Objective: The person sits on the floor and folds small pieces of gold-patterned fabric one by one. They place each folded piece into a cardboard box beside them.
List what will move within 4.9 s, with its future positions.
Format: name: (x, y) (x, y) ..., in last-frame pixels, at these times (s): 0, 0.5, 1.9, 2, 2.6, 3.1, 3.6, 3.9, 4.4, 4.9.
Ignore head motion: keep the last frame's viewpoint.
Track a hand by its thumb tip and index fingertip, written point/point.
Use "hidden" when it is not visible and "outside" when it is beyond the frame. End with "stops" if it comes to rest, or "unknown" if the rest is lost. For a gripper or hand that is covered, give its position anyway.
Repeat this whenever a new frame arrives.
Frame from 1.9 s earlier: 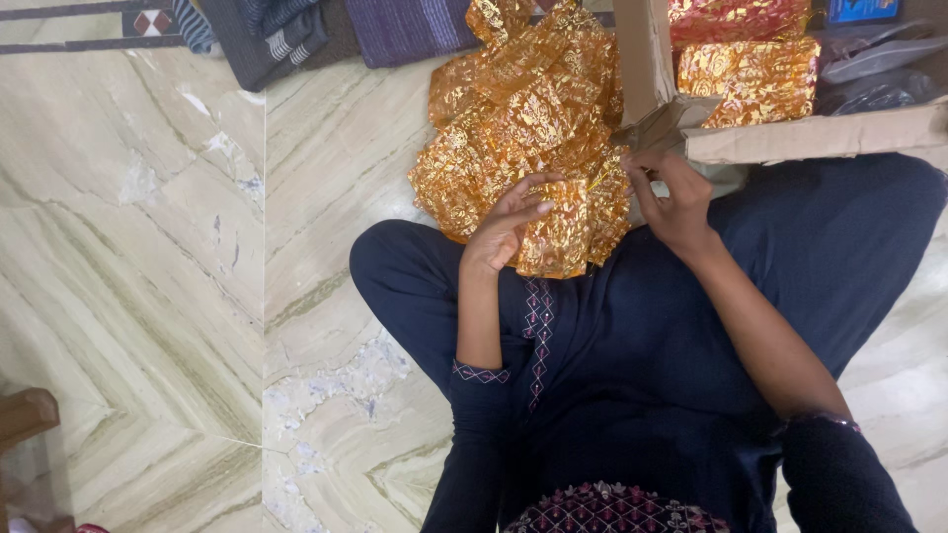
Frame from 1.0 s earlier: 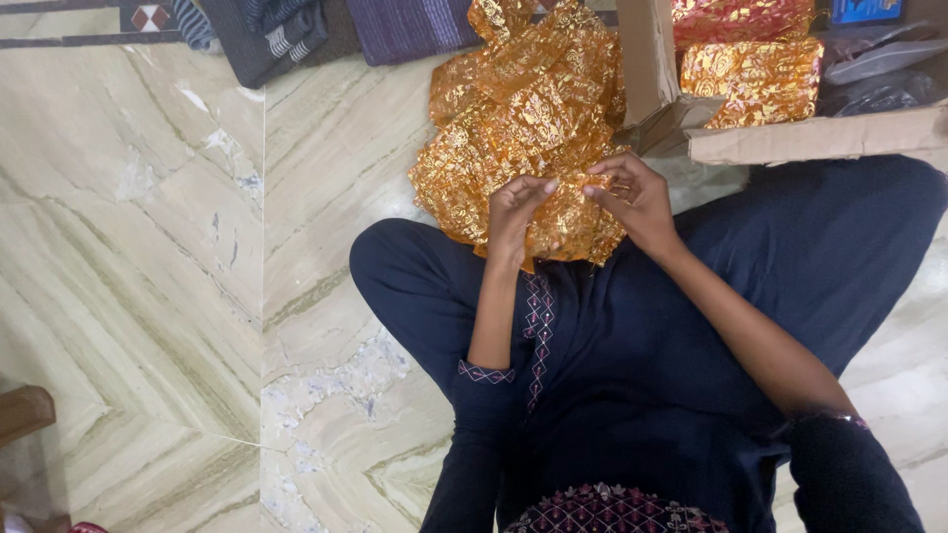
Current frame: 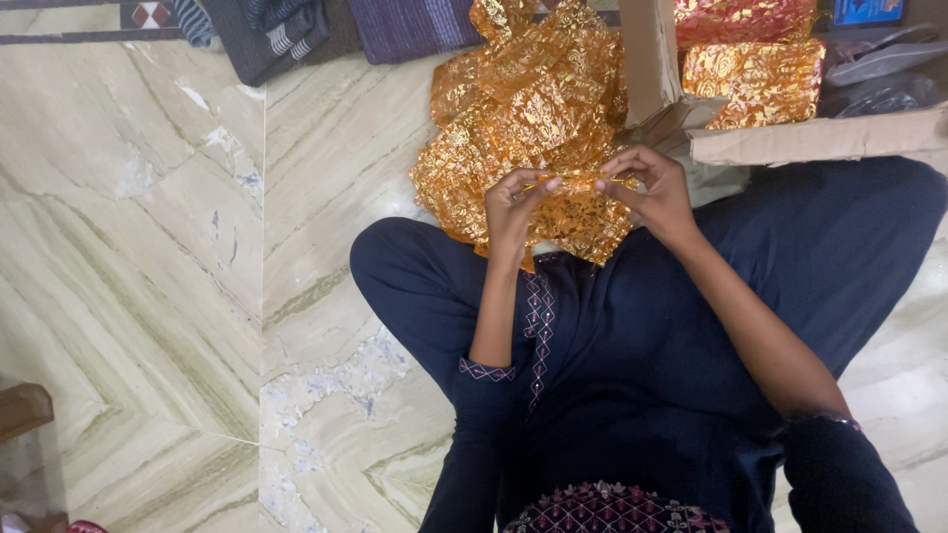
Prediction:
stack of gold-patterned orange pouches: (575, 187) (575, 189) (562, 225) (565, 225) (566, 221) (571, 220) (582, 186) (587, 177) (554, 188) (457, 182)
left hand: (555, 184)/(552, 176) (555, 187)/(553, 178) (548, 187)/(549, 179) (560, 189)/(560, 182) (553, 181)/(553, 174) (561, 189)/(555, 184) (566, 180)/(554, 163) (585, 191)/(573, 154) (557, 184)/(552, 162) (455, 179)/(435, 161)
right hand: (601, 186)/(608, 171) (593, 197)/(591, 165) (589, 215)/(596, 206) (585, 221)/(592, 207) (589, 208)/(599, 198) (592, 202)/(599, 196) (605, 190)/(609, 162) (611, 182)/(617, 152) (616, 176)/(618, 156) (547, 239)/(534, 206)

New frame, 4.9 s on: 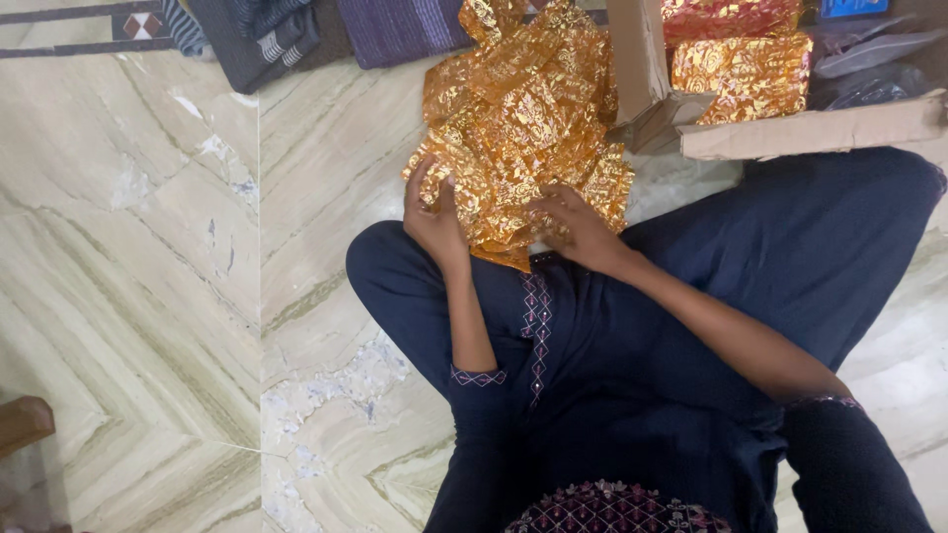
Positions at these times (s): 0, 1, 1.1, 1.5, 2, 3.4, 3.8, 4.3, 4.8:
stack of gold-patterned orange pouches: (452, 181) (552, 186) (552, 186) (552, 181) (576, 181) (574, 193) (575, 193) (572, 200) (590, 203)
gold-patterned orange pouch: (511, 216) (565, 205) (566, 205) (560, 198) hidden hidden hidden hidden hidden
left hand: (450, 177)/(429, 159) (509, 175)/(518, 211) (514, 169)/(518, 207) (519, 173)/(529, 171) (556, 180)/(564, 164) (552, 177)/(558, 171) (555, 176)/(557, 172) (541, 173)/(542, 171) (587, 236)/(587, 188)
right hand: (543, 237)/(529, 204) (562, 234)/(547, 221) (562, 235)/(546, 222) (559, 245)/(553, 228) (601, 171)/(617, 146) (601, 179)/(612, 164) (597, 183)/(607, 165) (591, 183)/(605, 167) (615, 167)/(630, 154)

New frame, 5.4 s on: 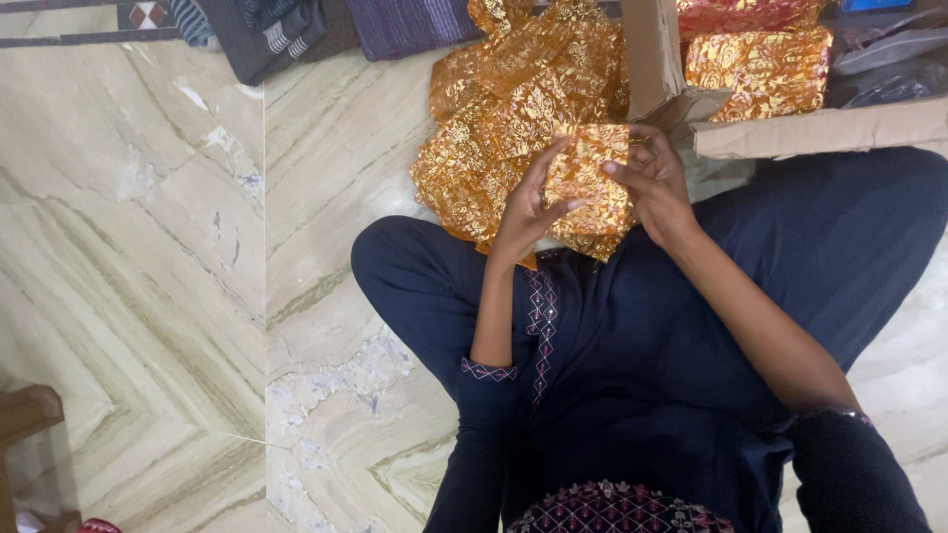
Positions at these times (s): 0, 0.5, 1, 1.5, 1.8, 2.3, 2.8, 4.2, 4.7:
stack of gold-patterned orange pouches: (590, 178) (594, 178) (590, 178) (589, 180) (591, 179) (523, 169) (508, 186) (562, 214) (570, 207)
gold-patterned orange pouch: hidden hidden hidden hidden (594, 229) (594, 229) (579, 213) (587, 223) (584, 212)
left hand: (583, 204)/(565, 140) (557, 180)/(552, 177) (560, 176)/(553, 177) (560, 173)/(540, 164) (575, 213)/(572, 182) (533, 187)/(512, 143) (513, 186)/(498, 139) (570, 188)/(577, 180) (564, 181)/(571, 183)
right hand: (609, 166)/(626, 125) (611, 165)/(631, 128) (608, 168)/(628, 127) (608, 168)/(629, 127) (608, 166)/(629, 127) (603, 189)/(614, 172) (616, 214)/(613, 201) (595, 200)/(603, 154) (596, 191)/(605, 152)

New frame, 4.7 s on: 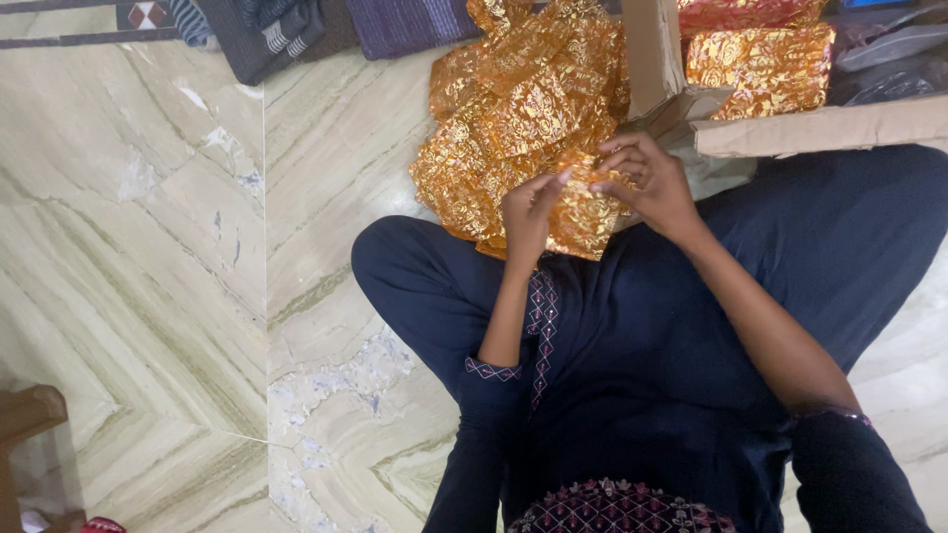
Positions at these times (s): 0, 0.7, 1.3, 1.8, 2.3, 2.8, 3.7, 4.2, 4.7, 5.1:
stack of gold-patterned orange pouches: (570, 204) (571, 192) (571, 198) (578, 194) (594, 189) (589, 191) (598, 183) (562, 168) (498, 174) (514, 173)
gold-patterned orange pouch: (584, 209) (578, 195) (575, 201) (582, 193) (595, 186) (589, 189) hidden hidden hidden hidden
left hand: (564, 178)/(571, 180) (557, 169)/(562, 193) (527, 173)/(534, 209) (547, 175)/(547, 206) (576, 183)/(575, 174) (573, 182)/(566, 170) (602, 204)/(580, 146) (568, 195)/(532, 135) (519, 184)/(466, 136) (523, 184)/(499, 144)
right hand: (597, 188)/(605, 148) (594, 189)/(605, 150) (591, 178)/(599, 161) (612, 169)/(612, 154) (624, 159)/(629, 156) (616, 163)/(624, 161) (622, 160)/(634, 144) (605, 183)/(611, 137) (617, 200)/(638, 153) (617, 192)/(620, 170)

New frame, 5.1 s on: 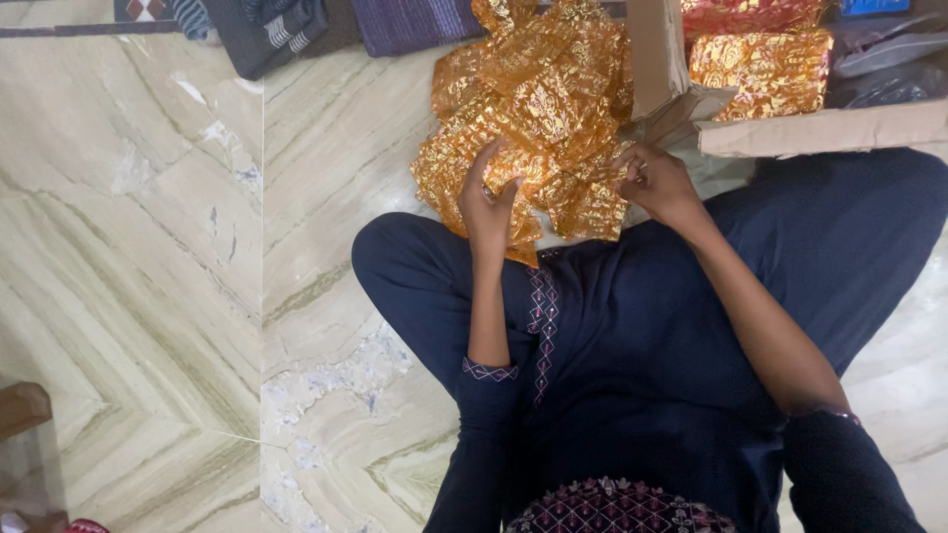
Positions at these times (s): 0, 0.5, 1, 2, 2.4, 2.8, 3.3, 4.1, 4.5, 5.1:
stack of gold-patterned orange pouches: (514, 169) (524, 154) (570, 151) (571, 170) (562, 172) (564, 173) (551, 175) (559, 176) (563, 183) (569, 188)
gold-patterned orange pouch: (588, 197) (588, 204) (600, 186) (604, 220) (616, 208) (587, 218) (576, 224) (578, 216) (580, 206) (575, 194)
left hand: (523, 180)/(500, 139) (539, 179)/(540, 154) (593, 203)/(582, 166) (569, 192)/(573, 188) (570, 193)/(567, 186) (572, 194)/(567, 193) (555, 182)/(554, 182) (564, 178)/(562, 189) (565, 175)/(562, 189) (552, 170)/(556, 178)
right hand: (617, 190)/(620, 168) (623, 183)/(604, 174) (625, 170)/(628, 156) (607, 186)/(614, 146) (613, 182)/(617, 146) (611, 205)/(604, 191) (611, 193)/(612, 197) (620, 187)/(617, 185) (591, 186)/(598, 153) (597, 188)/(599, 175)

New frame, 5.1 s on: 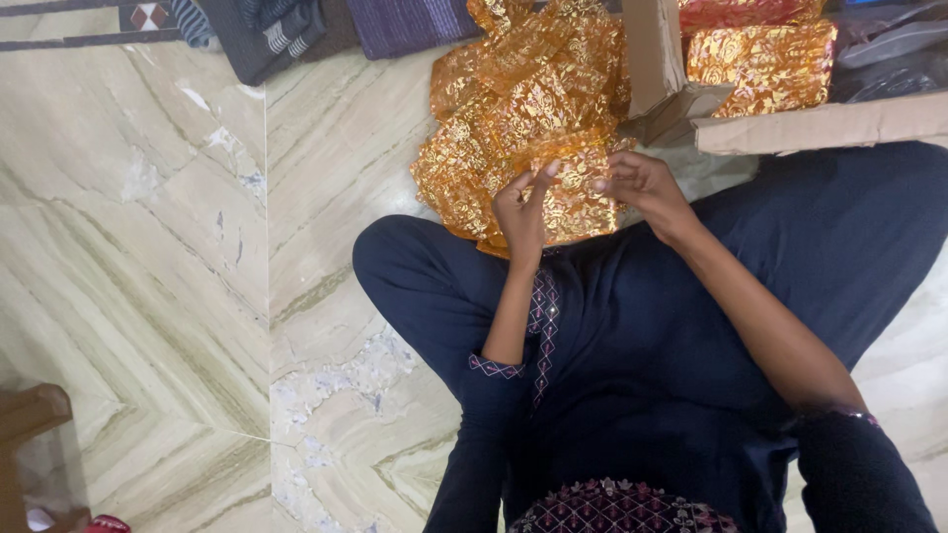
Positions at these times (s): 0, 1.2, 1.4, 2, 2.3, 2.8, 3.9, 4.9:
stack of gold-patterned orange pouches: (570, 185) (584, 199) (584, 195) (581, 170) (585, 170) (581, 170) (583, 174) (571, 153)
gold-patterned orange pouch: (575, 191) (601, 134) (603, 136) (581, 160) (587, 163) (581, 164) (583, 172) hidden
left hand: (553, 168)/(557, 176) (573, 186)/(572, 188) (572, 182)/(570, 181) (572, 172)/(549, 214) (578, 176)/(567, 206) (568, 172)/(572, 187) (545, 169)/(559, 161) (582, 193)/(545, 129)
right hand: (598, 185)/(601, 172) (613, 171)/(613, 154) (613, 172)/(610, 154) (598, 184)/(602, 162) (605, 170)/(614, 162) (605, 175)/(610, 175) stops

